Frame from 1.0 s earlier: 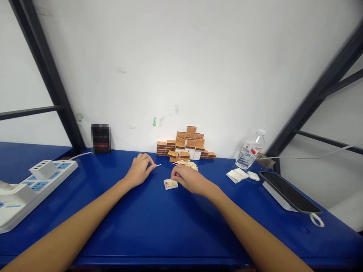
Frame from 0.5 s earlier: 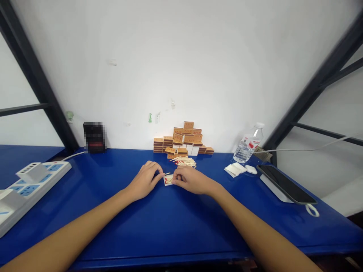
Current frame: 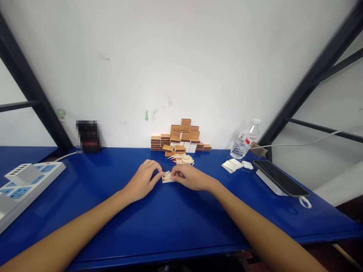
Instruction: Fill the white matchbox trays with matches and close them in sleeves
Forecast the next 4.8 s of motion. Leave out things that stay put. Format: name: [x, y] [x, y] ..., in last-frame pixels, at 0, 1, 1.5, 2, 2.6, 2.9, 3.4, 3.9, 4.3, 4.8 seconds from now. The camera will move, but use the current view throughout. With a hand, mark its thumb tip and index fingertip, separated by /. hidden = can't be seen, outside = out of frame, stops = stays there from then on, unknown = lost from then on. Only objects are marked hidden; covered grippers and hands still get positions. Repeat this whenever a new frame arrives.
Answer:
left hand: [164, 172]/[162, 174] [166, 174]/[165, 173] [169, 182]/[167, 176] stops
right hand: [173, 177]/[173, 180] [170, 171]/[171, 174] [179, 163]/[179, 165] [189, 167]/[190, 168] [189, 165]/[184, 163] [173, 164]/[169, 165] [170, 171]/[168, 172] [172, 173]/[169, 174] [171, 174]/[171, 175] [172, 176]/[174, 178]

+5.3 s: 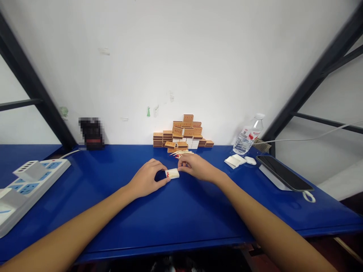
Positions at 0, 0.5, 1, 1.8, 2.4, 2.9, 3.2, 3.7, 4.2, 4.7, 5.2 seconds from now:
right hand: [179, 167]/[181, 168] [188, 164]/[191, 161] [189, 165]/[192, 167] [175, 173]/[175, 173] [190, 165]/[191, 165] [190, 164]/[192, 167] [176, 169]/[177, 171] [177, 172]/[178, 174] [177, 169]/[177, 171] [176, 171]/[176, 173] [190, 159]/[190, 160]

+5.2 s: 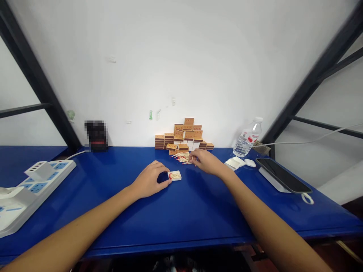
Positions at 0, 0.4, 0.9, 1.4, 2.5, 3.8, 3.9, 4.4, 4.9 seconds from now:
right hand: [191, 161]/[191, 162] [191, 164]/[191, 166] [182, 170]/[183, 172] [178, 170]/[177, 173] [186, 165]/[188, 166] [175, 172]/[175, 174] [175, 172]/[175, 174] [175, 173]/[177, 175] [196, 159]/[194, 159]

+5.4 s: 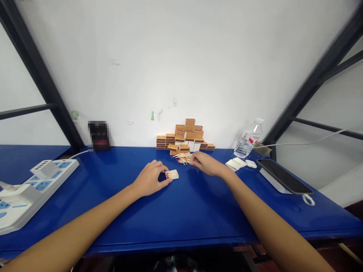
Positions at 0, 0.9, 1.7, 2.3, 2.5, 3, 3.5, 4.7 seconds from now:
right hand: [190, 162]/[192, 165] [193, 162]/[195, 161] [190, 161]/[192, 163] [178, 173]/[178, 175] [177, 173]/[177, 175] [180, 174]/[181, 175] [177, 175]/[178, 177] [175, 174]/[176, 174]

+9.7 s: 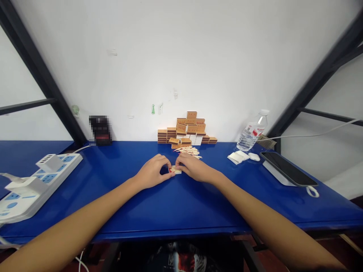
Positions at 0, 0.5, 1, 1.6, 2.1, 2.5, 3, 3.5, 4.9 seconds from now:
white matchbox tray: [175, 171] [175, 170] [175, 170] [175, 170] [175, 170] [174, 169] [174, 168] [171, 159] [168, 156]
orange-brown matchbox sleeve: [213, 138] [213, 138] [213, 138] [213, 138] [213, 138] [213, 138] [212, 138] [215, 130] [176, 152]
left hand: [176, 174]/[171, 171] [175, 174]/[171, 172] [175, 174]/[170, 171] [174, 174]/[171, 170] [174, 174]/[173, 169] [174, 173]/[171, 169] [173, 173]/[171, 167] [171, 165]/[167, 161] [168, 161]/[165, 156]
right hand: [177, 167]/[178, 170] [177, 167]/[178, 169] [176, 168]/[178, 169] [179, 164]/[179, 166] [180, 165]/[180, 167] [209, 145]/[211, 147] [206, 136]/[208, 140] [220, 126]/[217, 133] [181, 151]/[180, 149]

